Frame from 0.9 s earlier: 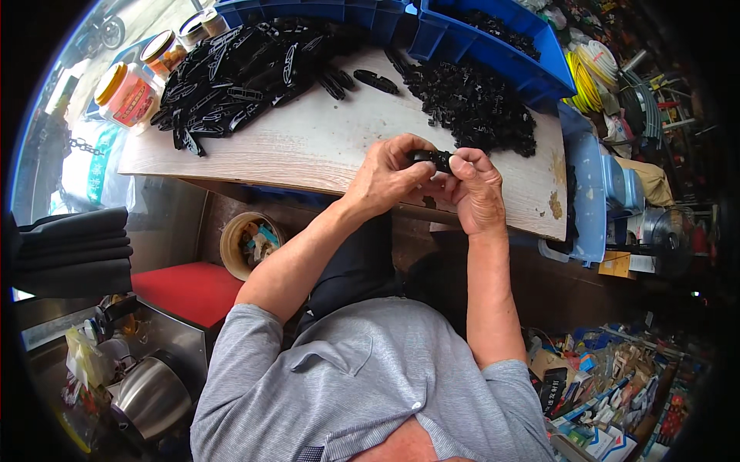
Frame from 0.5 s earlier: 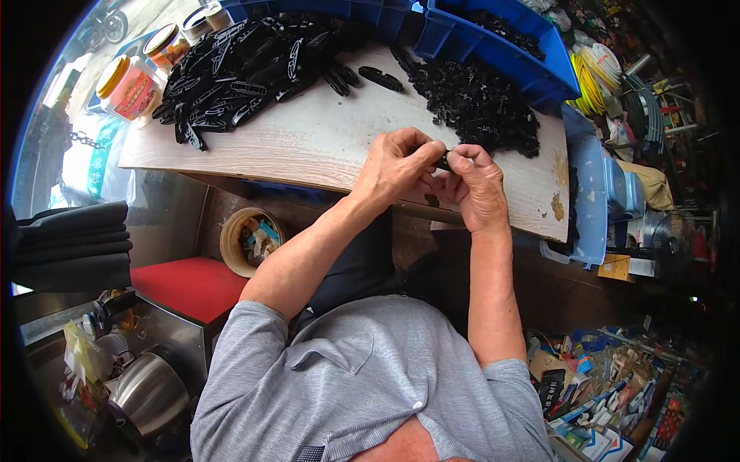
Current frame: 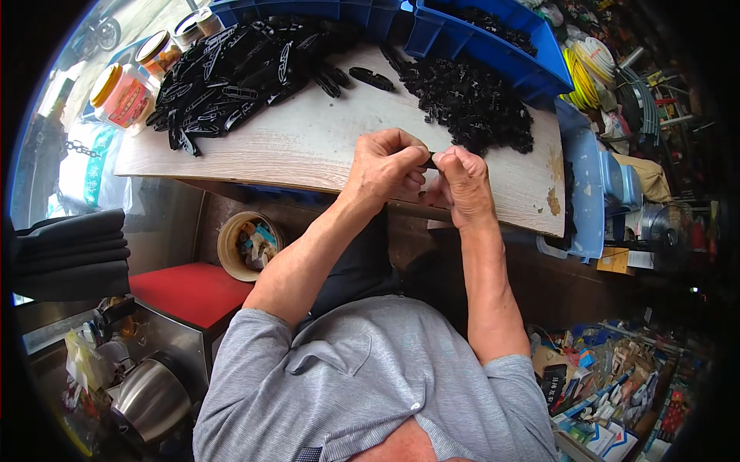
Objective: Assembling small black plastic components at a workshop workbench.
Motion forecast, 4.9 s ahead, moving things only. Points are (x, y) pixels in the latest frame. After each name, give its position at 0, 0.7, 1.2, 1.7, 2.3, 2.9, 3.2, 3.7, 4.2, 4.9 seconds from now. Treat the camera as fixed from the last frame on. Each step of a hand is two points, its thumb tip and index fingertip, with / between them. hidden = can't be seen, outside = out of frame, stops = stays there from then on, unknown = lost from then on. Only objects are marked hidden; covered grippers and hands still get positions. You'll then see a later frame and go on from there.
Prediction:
black oval plastic clip body: (431, 161) (545, 165) hidden hidden hidden hidden hidden hidden hidden hidden
black oval plastic clip body: (371, 79) (371, 79) (371, 79) (371, 79) (382, 86) (391, 94) (405, 102) (444, 152) (452, 157) (455, 161)
small black plastic piece: hidden hidden hidden (430, 128) (444, 146) (451, 146) (460, 145) (459, 150) hidden hidden
left hand: (422, 147)/(422, 154) (420, 108)/(422, 102) (409, 111)/(414, 97) (425, 133)/(430, 123) (402, 81)/(398, 61) (382, 99)/(383, 91) (391, 116)/(391, 102) (452, 165)/(448, 154) (453, 152)/(451, 154) (444, 152)/(446, 152)
right hand: (437, 153)/(439, 172) (557, 169)/(544, 181) (528, 161)/(521, 166) (458, 141)/(455, 134) (458, 145)/(454, 145) (462, 145)/(459, 143) (470, 144)/(466, 140) (470, 151)/(471, 146) (462, 150)/(462, 145) (464, 153)/(464, 171)

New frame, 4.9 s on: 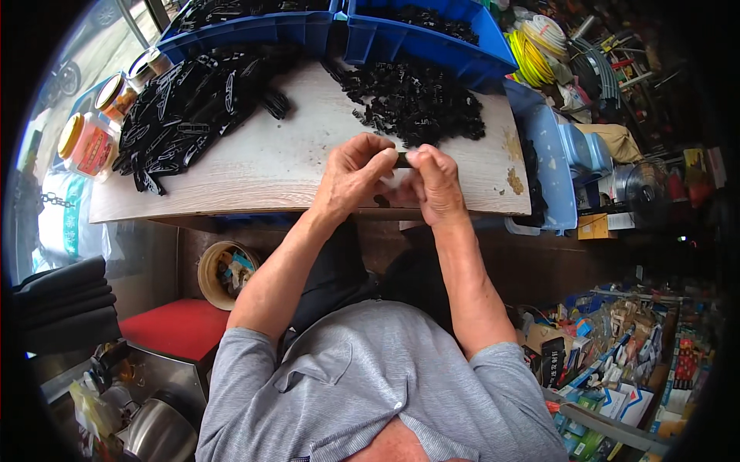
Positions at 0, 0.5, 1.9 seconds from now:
left hand: (391, 153)/(394, 153) (357, 124)/(362, 115) (384, 150)/(384, 155)
right hand: (412, 151)/(415, 168) (549, 139)/(537, 145) (397, 157)/(397, 153)

